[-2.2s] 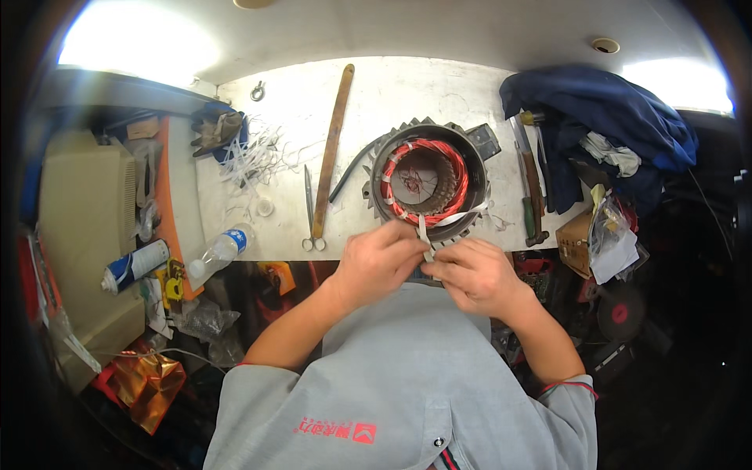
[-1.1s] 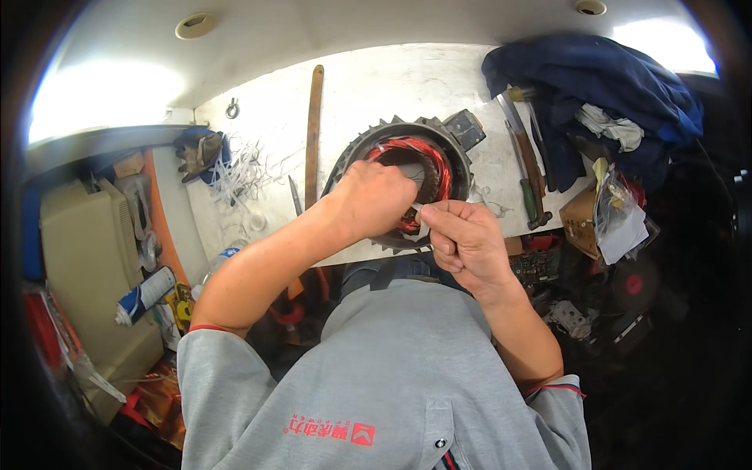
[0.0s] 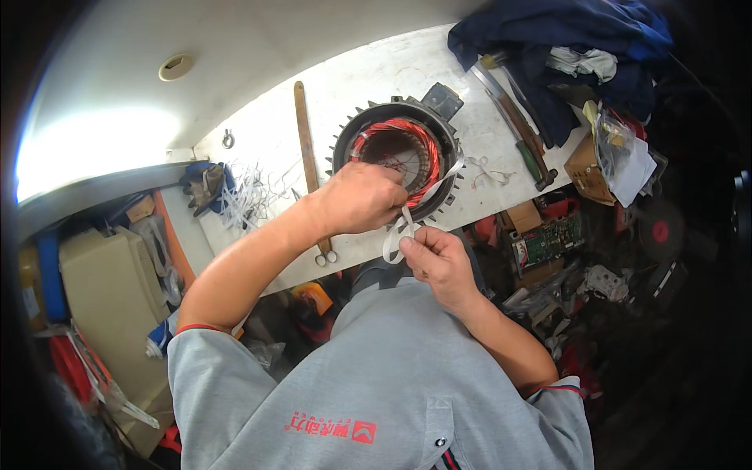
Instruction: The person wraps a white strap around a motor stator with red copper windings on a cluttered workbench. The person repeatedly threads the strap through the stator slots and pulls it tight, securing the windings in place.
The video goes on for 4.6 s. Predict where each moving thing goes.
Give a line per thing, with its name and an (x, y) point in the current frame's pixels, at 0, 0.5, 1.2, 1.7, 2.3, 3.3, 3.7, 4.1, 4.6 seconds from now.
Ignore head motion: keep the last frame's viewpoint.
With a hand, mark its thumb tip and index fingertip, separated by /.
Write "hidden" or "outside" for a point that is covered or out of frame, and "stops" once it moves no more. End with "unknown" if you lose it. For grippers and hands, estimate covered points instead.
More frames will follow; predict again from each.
white binding strap: (402, 233) (407, 235) (398, 216) (434, 204) (463, 199) (445, 206) (461, 196) (468, 264) (494, 315)
left hand: (390, 209)/(393, 205) (395, 209)/(394, 200) (398, 207)/(394, 197) (400, 206)/(398, 196) (413, 237)/(397, 203) (415, 238)/(400, 211) (421, 237)/(404, 215) (440, 225)/(435, 202) (356, 369)/(354, 337)
right hand: (406, 242)/(407, 259) (407, 261)/(409, 274) (449, 190)/(447, 180) (492, 196)/(494, 205) (518, 200)/(522, 189) (487, 148)/(496, 181) (497, 213)/(509, 202) (503, 296)/(505, 273) (587, 225)/(581, 204)

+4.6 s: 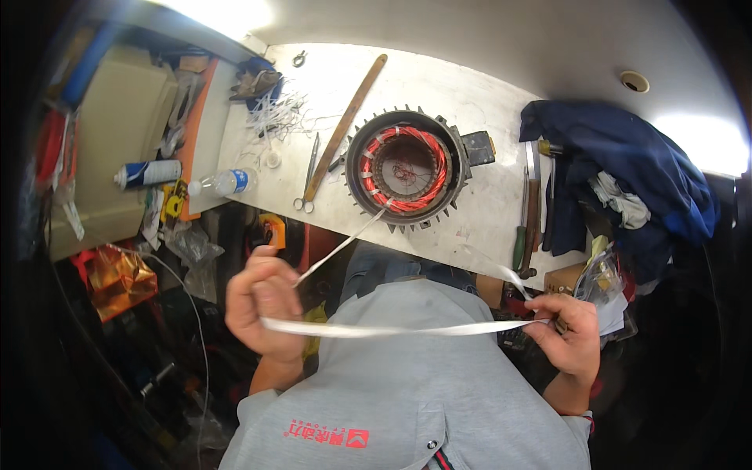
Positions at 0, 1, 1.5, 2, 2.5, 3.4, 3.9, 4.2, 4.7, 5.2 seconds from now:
white binding strap: (394, 331) (395, 261) (422, 237) (369, 220) (372, 223) (431, 236) (407, 205) (466, 198) (394, 134) (403, 149)
left hand: (260, 290)/(276, 265) (371, 261)/(383, 243) (378, 266)/(387, 251) (338, 220)/(342, 214) (337, 220)/(341, 213) (410, 187)/(408, 184) (324, 97)/(317, 96) (431, 247)/(436, 234) (424, 109)/(431, 94) (439, 159)/(458, 114)
right hand: (525, 325)/(531, 303) (406, 317)/(429, 285) (430, 269)/(431, 262) (449, 217)/(451, 222) (444, 220)/(444, 216) (422, 239)/(420, 212) (635, 277)/(525, 140) (358, 250)/(369, 136) (457, 172)/(454, 152) (451, 161)/(438, 163)

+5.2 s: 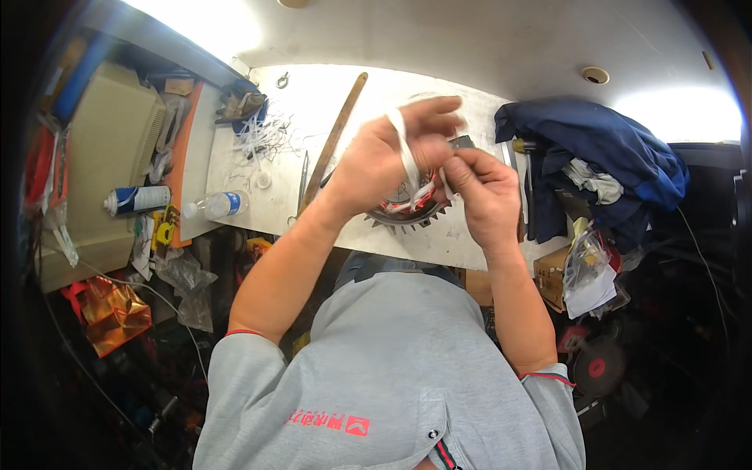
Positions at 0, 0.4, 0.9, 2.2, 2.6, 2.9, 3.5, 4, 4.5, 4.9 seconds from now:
white binding strap: (407, 153) (417, 170) (425, 162) (538, 251) (510, 200) (445, 160) (437, 199) (396, 203) (413, 213) (410, 216)
left hand: (442, 158)/(451, 120) (422, 195)/(416, 192) (394, 157)/(386, 161) (391, 188)/(387, 188) (409, 197)/(411, 196) (405, 192)/(398, 184) (394, 178)/(393, 173) (393, 193)/(390, 189) (397, 215)/(400, 195) (405, 235)/(408, 225)
right hand: (449, 160)/(436, 164) (467, 169)/(454, 170) (474, 162)/(460, 164) (705, 360)/(700, 366) (624, 233)/(625, 228) (506, 214)/(513, 206) (458, 179)/(463, 180) (414, 196)/(416, 193) (424, 206)/(417, 197) (427, 228)/(428, 230)

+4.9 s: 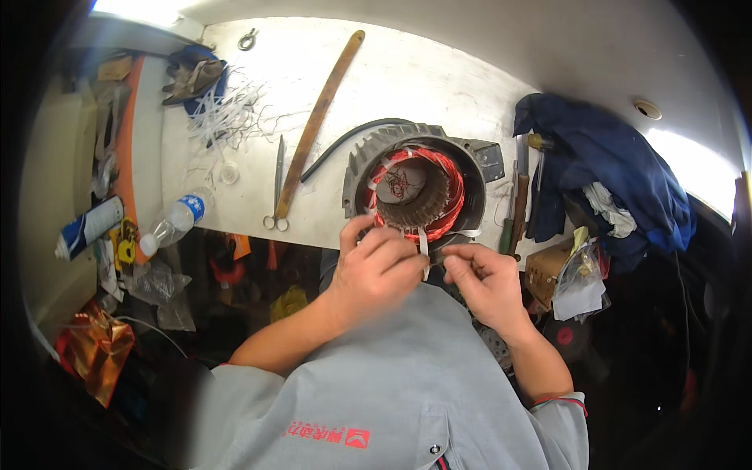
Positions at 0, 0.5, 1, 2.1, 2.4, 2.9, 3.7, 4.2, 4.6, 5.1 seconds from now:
white binding strap: (423, 244) (427, 248) (420, 254) (443, 240) (516, 217) (455, 234) (455, 234) (458, 240) (438, 250) (470, 339)
left hand: (416, 266)/(423, 262) (402, 244)/(413, 228) (414, 234)/(409, 227) (407, 233)/(400, 225) (406, 235)/(399, 228) (422, 264)/(411, 237) (422, 257)/(410, 245) (375, 219)/(334, 180) (375, 170)/(364, 133) (434, 285)/(455, 258)
right hand: (443, 263)/(443, 261) (439, 265)/(435, 286) (424, 275)/(426, 289) (470, 247)/(472, 246) (590, 213)/(583, 207) (485, 256)/(483, 249) (481, 238)/(491, 229) (492, 170)/(482, 167) (478, 187)/(464, 192) (489, 389)/(498, 387)

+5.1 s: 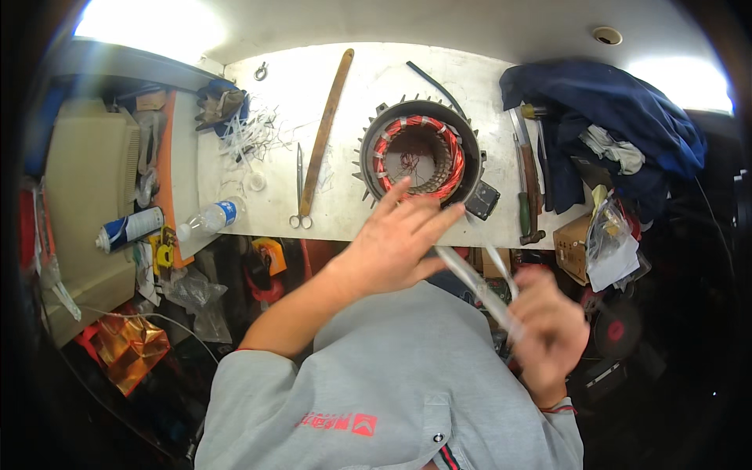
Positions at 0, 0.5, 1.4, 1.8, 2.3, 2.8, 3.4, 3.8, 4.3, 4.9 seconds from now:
white binding strap: (476, 284) (308, 266) (366, 241) (377, 248) (411, 234) (433, 200) (407, 240) (411, 246) (414, 254) (407, 255)
left hand: (437, 242)/(450, 207) (240, 300)/(256, 281) (349, 267)/(358, 268) (365, 274)/(373, 288) (390, 262)/(400, 256) (400, 252)/(407, 249) (400, 246)/(413, 247) (410, 266)/(421, 270) (415, 282)/(427, 284) (399, 222)/(411, 223)
right hand: (504, 338)/(515, 335) (394, 254)/(381, 246) (380, 286)/(384, 277) (379, 248)/(366, 255) (418, 258)/(417, 255) (443, 204)/(451, 202) (418, 280)/(416, 283) (426, 293)/(426, 296) (428, 299)/(430, 303) (408, 299)/(417, 298)

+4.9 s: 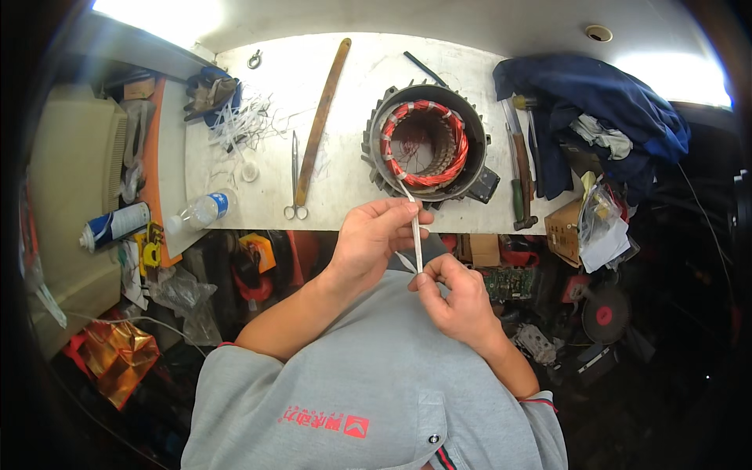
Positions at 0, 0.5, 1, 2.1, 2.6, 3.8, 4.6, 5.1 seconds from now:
white binding strap: (417, 237) (387, 235) (410, 235) (398, 211) (382, 223) (397, 269) (456, 217) (418, 219)
left hand: (409, 204)/(419, 205) (378, 237)/(392, 245) (405, 256)/(417, 266) (399, 208)/(403, 214) (388, 223)/(389, 235) (281, 217)/(302, 219) (358, 239)/(359, 213) (382, 206)/(389, 211)
right hand: (420, 282)/(429, 280) (409, 260)/(413, 258) (426, 221)/(401, 235) (400, 242)/(394, 243) (380, 274)/(377, 269) (503, 265)/(500, 263) (476, 241)/(476, 226) (444, 234)/(448, 226)

